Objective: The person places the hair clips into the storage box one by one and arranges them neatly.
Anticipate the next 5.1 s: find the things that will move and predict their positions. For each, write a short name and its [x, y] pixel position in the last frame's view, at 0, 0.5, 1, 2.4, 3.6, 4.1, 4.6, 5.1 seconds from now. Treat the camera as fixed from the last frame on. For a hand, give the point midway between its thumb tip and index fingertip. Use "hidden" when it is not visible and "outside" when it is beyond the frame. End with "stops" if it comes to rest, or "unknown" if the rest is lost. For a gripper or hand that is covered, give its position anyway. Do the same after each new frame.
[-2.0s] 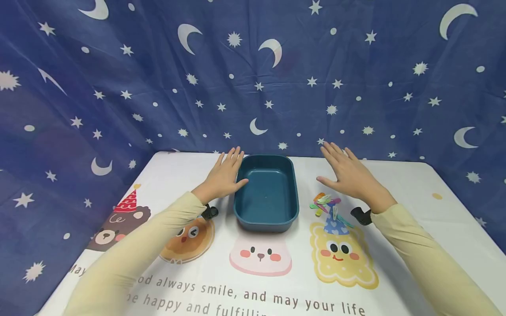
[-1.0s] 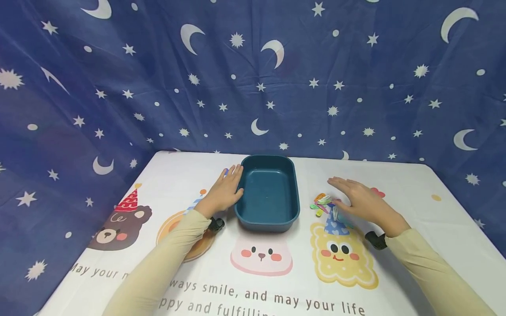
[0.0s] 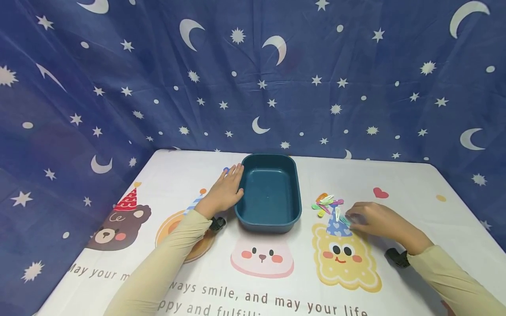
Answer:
light blue hair clip: [345, 221] [346, 222] [346, 222] [348, 226] [350, 222] [351, 223] [347, 205] [323, 178]
right hand: [348, 223] [351, 225] [352, 224] [353, 225] [353, 224] [355, 223] [354, 205] [332, 179]

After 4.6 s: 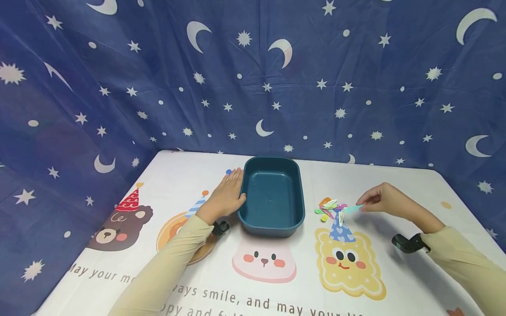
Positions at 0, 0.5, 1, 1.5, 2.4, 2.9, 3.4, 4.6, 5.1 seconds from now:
light blue hair clip: [352, 209] [327, 181] [299, 169] [277, 162] [258, 169] [256, 173] [257, 179] stops
right hand: [358, 210] [336, 183] [307, 170] [284, 164] [263, 168] [262, 173] [264, 179] [265, 183] [267, 175]

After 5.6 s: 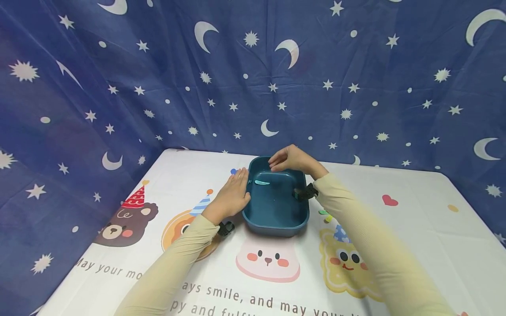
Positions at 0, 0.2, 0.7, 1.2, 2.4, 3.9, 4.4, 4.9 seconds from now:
right hand: [271, 168] [274, 167] [293, 172] [320, 186] [342, 218] [351, 227] stops

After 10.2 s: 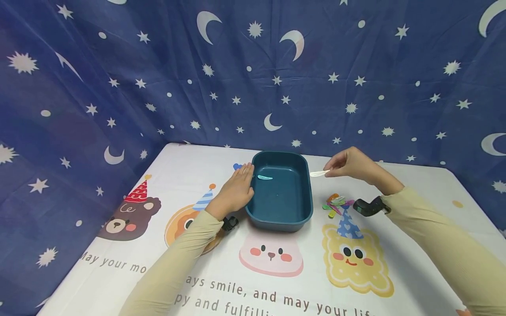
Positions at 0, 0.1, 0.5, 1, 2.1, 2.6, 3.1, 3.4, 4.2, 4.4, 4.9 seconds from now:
white hair clip: [319, 173] [310, 172] [282, 171] [264, 175] [263, 183] stops
right hand: [325, 176] [316, 174] [289, 172] [271, 175] [270, 183] [274, 179] [284, 170] [296, 169] [339, 187] [347, 192] [350, 202]

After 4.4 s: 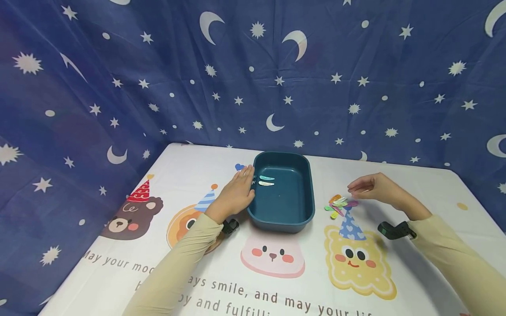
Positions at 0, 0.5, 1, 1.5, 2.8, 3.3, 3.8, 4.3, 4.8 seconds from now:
pink hair clip: [353, 204] [352, 204] [355, 205] [358, 207] [357, 207] [357, 208] [360, 209] [362, 208] [362, 194]
right hand: [349, 193] [353, 203] [358, 207] [363, 214] [356, 205] [355, 207] [360, 208] [365, 208] [368, 195]

